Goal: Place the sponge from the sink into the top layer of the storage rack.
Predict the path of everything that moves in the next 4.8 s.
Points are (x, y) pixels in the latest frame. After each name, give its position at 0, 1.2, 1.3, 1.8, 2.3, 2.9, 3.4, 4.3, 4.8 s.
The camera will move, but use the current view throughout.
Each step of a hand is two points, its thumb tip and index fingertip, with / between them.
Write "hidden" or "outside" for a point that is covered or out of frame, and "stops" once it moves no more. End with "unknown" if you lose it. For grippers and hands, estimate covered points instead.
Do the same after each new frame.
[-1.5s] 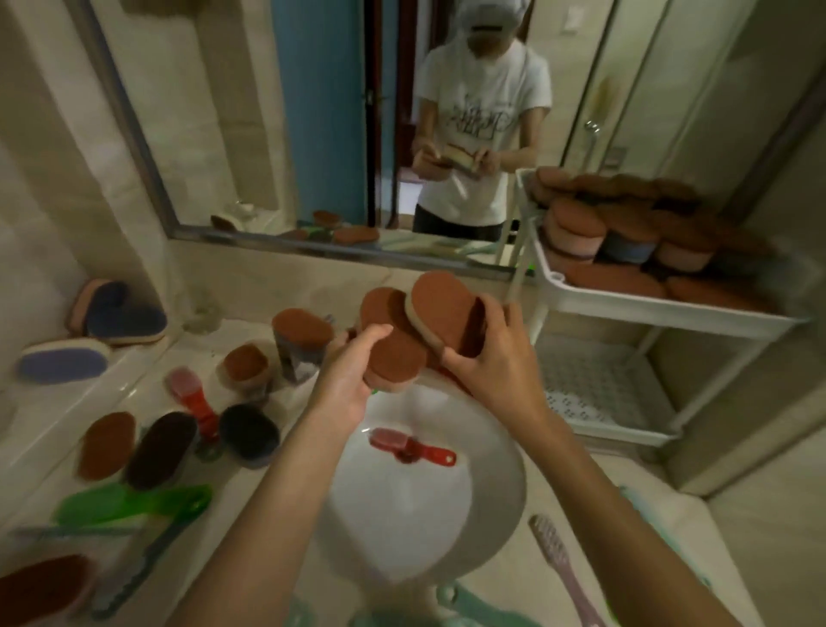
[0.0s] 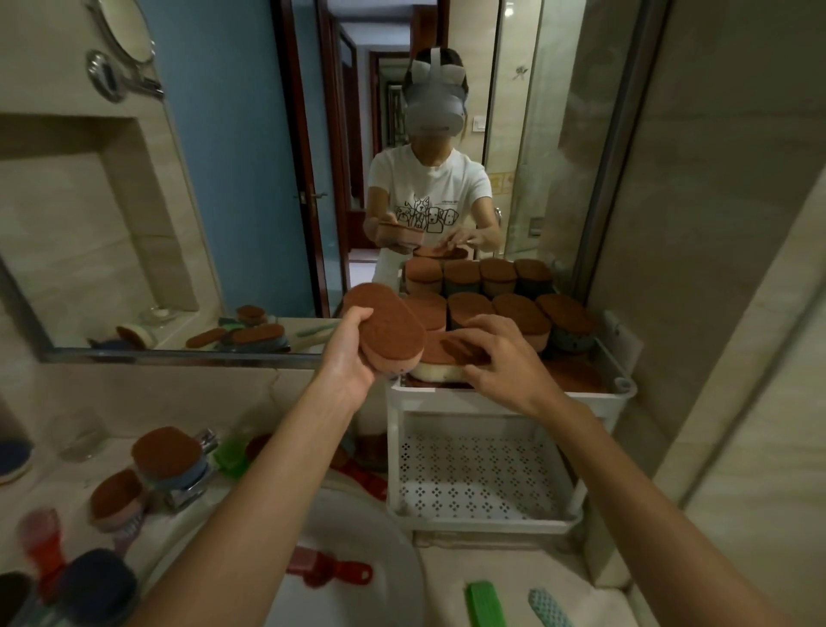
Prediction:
pink sponge with brown top: (385, 327) (538, 360) (539, 357) (538, 363) (547, 364) stops
yellow sponge with brown top: (445, 357) (464, 357) (465, 357) (466, 358) (455, 359) stops
left hand: (377, 308)/(377, 310) (467, 374)/(458, 321) (466, 375)/(458, 314) (473, 347)/(459, 318) (421, 303)/(406, 306) (374, 313)/(369, 304) outside outside outside
right hand: (460, 363)/(447, 323) (532, 370)/(542, 323) (532, 369)/(545, 322) (544, 368)/(534, 332) (502, 332)/(494, 317) (431, 346)/(421, 334) (106, 613)/(100, 594) outside outside

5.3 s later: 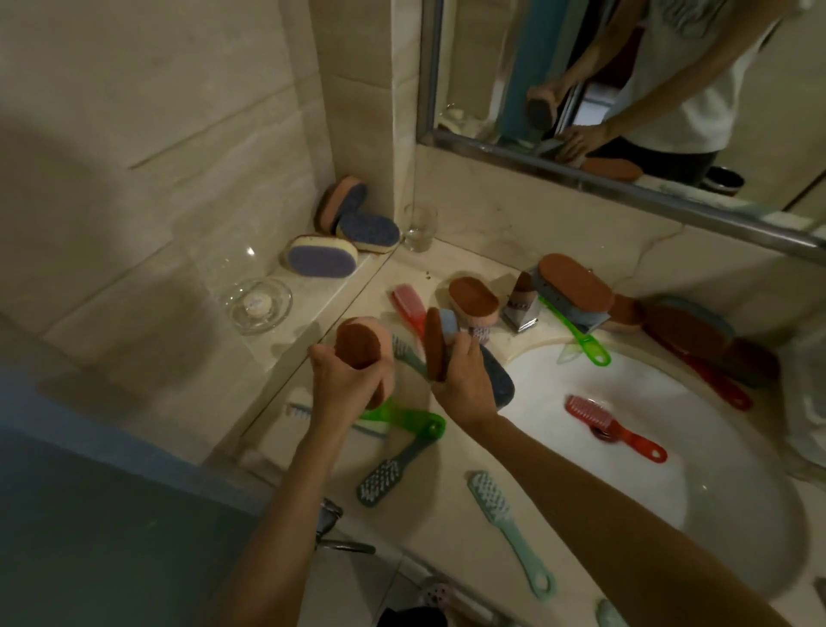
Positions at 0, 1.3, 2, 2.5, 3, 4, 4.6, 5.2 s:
pink sponge with brown top: (363, 354) outside outside outside outside outside outside outside
blue sponge with brown top: (441, 343) outside outside outside outside outside outside outside
left hand: (390, 360)/(337, 338) outside outside outside outside outside outside outside
right hand: (431, 369)/(445, 336) outside outside outside outside outside outside outside

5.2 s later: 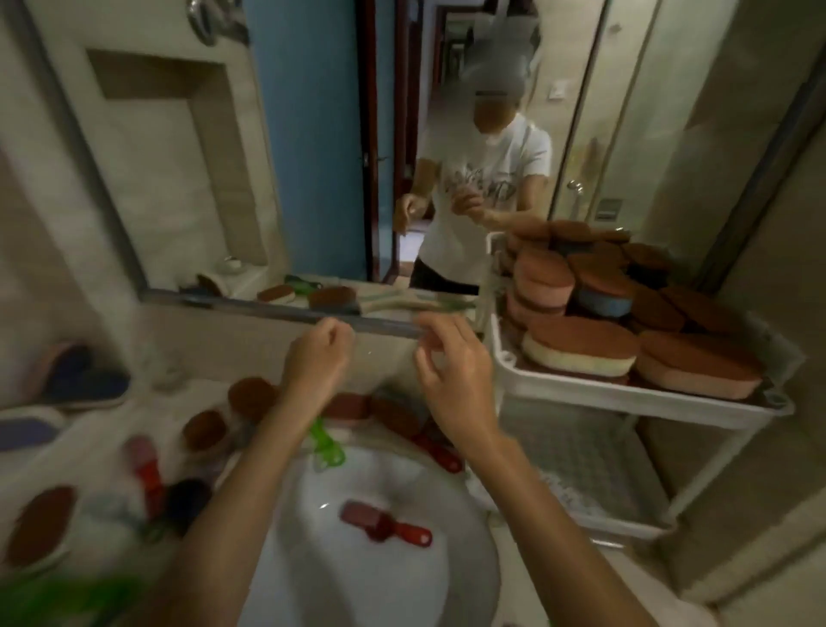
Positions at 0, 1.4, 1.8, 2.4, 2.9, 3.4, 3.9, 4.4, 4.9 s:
yellow sponge with brown top: (41, 526) outside outside (356, 272) (619, 203) (608, 215) (597, 222) (621, 207) (751, 226)
blue sponge with brown top: (188, 504) (157, 522) (92, 410) (442, 316) (696, 259) (662, 281) (648, 287) stops
left hand: (340, 326)/(353, 339) (46, 509)/(16, 506) (63, 400)/(107, 394) (364, 263)/(390, 258) (572, 193)/(577, 203) (578, 207)/(581, 220) (570, 214)/(576, 224) (602, 200)/(613, 205) (691, 201)/(693, 227)
right hand: (423, 346)/(415, 320) (171, 529)/(201, 499) (158, 426)/(143, 388) (457, 309)/(465, 286) (706, 247)/(712, 234) (676, 267)/(666, 260) (647, 269)/(643, 257) (662, 251)/(665, 228) (718, 251)/(745, 229)

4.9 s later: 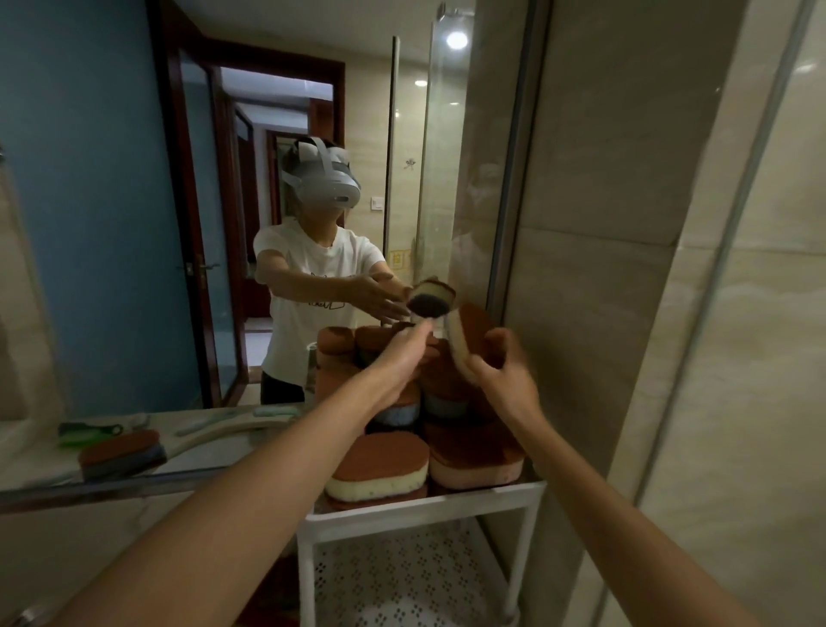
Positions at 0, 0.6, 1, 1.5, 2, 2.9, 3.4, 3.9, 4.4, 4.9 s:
yellow sponge with brown top: (471, 340) (478, 378) (477, 377) (479, 375) (481, 384) stops
pink sponge with brown top: (129, 613) (129, 613) (129, 613) (129, 613) (129, 613) (129, 613) (143, 603) (86, 576) (83, 447) (239, 421)
blue sponge with brown top: (207, 588) (207, 588) (207, 588) (207, 588) (207, 588) (207, 588) (212, 573) (180, 556) (214, 427) (387, 402)
left hand: (438, 318)/(449, 335) (448, 403)/(429, 366) (427, 414)/(428, 367) (427, 407)/(427, 372) (276, 387)/(298, 378) (150, 626)/outside (169, 598)/(159, 616) (122, 564)/(159, 553) (115, 451)/(163, 427) (249, 416)/(271, 431)
right hand: (467, 355)/(481, 333) (470, 386)/(472, 364) (467, 397)/(468, 369) (472, 401)/(465, 370) (334, 447)/(320, 427) (210, 601)/(234, 547) (223, 590)/(248, 551) (192, 576)/(204, 557) (158, 477)/(242, 415) (409, 432)/(391, 370)

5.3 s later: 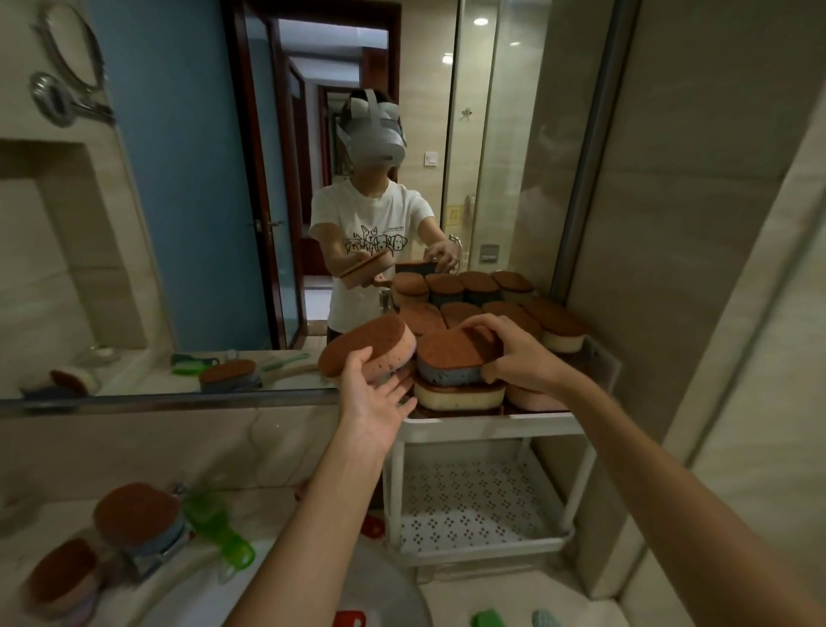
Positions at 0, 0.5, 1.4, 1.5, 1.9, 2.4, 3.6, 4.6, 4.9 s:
pink sponge with brown top: (368, 349) (368, 346) (535, 321) (553, 343) (544, 361) (542, 362) hidden hidden hidden
blue sponge with brown top: (457, 356) (452, 359) (480, 357) (476, 356) (470, 358) (475, 361) (469, 365) stops
pink sponge with brown top: (63, 578) (63, 578) (63, 578) (63, 578) (63, 578) (63, 578) (63, 578) (72, 563) (20, 495)
blue sponge with brown top: (138, 518) (138, 518) (138, 518) (138, 518) (138, 518) (138, 518) (138, 518) (139, 513) (147, 470)
left hand: (376, 347)/(391, 358) (382, 346)/(388, 351) (496, 340)/(487, 326) (497, 363)/(484, 328) (490, 390)/(484, 330) (491, 384)/(494, 328) (71, 588)/(80, 593) (76, 568)/(67, 586) (27, 514)/(19, 517)
right hand: (483, 375)/(460, 327) (471, 375)/(458, 329) (538, 349)/(553, 304) (550, 364)/(567, 321) (547, 378)/(550, 335) (539, 392)/(548, 336) (126, 563)/(155, 519) (127, 545)/(160, 500) (130, 507)/(164, 477)

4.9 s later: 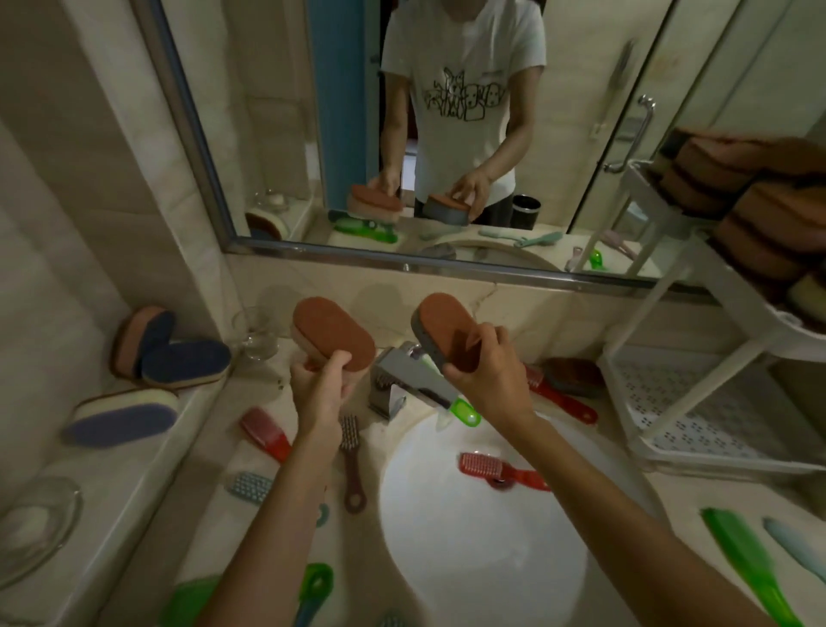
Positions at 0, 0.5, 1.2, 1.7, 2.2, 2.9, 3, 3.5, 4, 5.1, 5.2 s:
pink sponge with brown top: (333, 335) (664, 180) outside outside outside outside outside outside outside hidden hidden
blue sponge with brown top: (447, 332) (749, 213) outside outside outside outside outside outside hidden hidden hidden
left hand: (345, 353)/(329, 354) (649, 193)/(601, 185) outside outside/(799, 171) (825, 155)/(762, 172) (815, 167)/(760, 171) (819, 165)/(758, 166) (811, 173)/(754, 165) outside/(796, 127) (144, 404)/(125, 378) (142, 403)/(115, 377)
right hand: (442, 365)/(468, 342) (725, 250)/(791, 238) outside outside outside outside outside outside outside (231, 398)/(228, 368) (218, 393)/(210, 355)

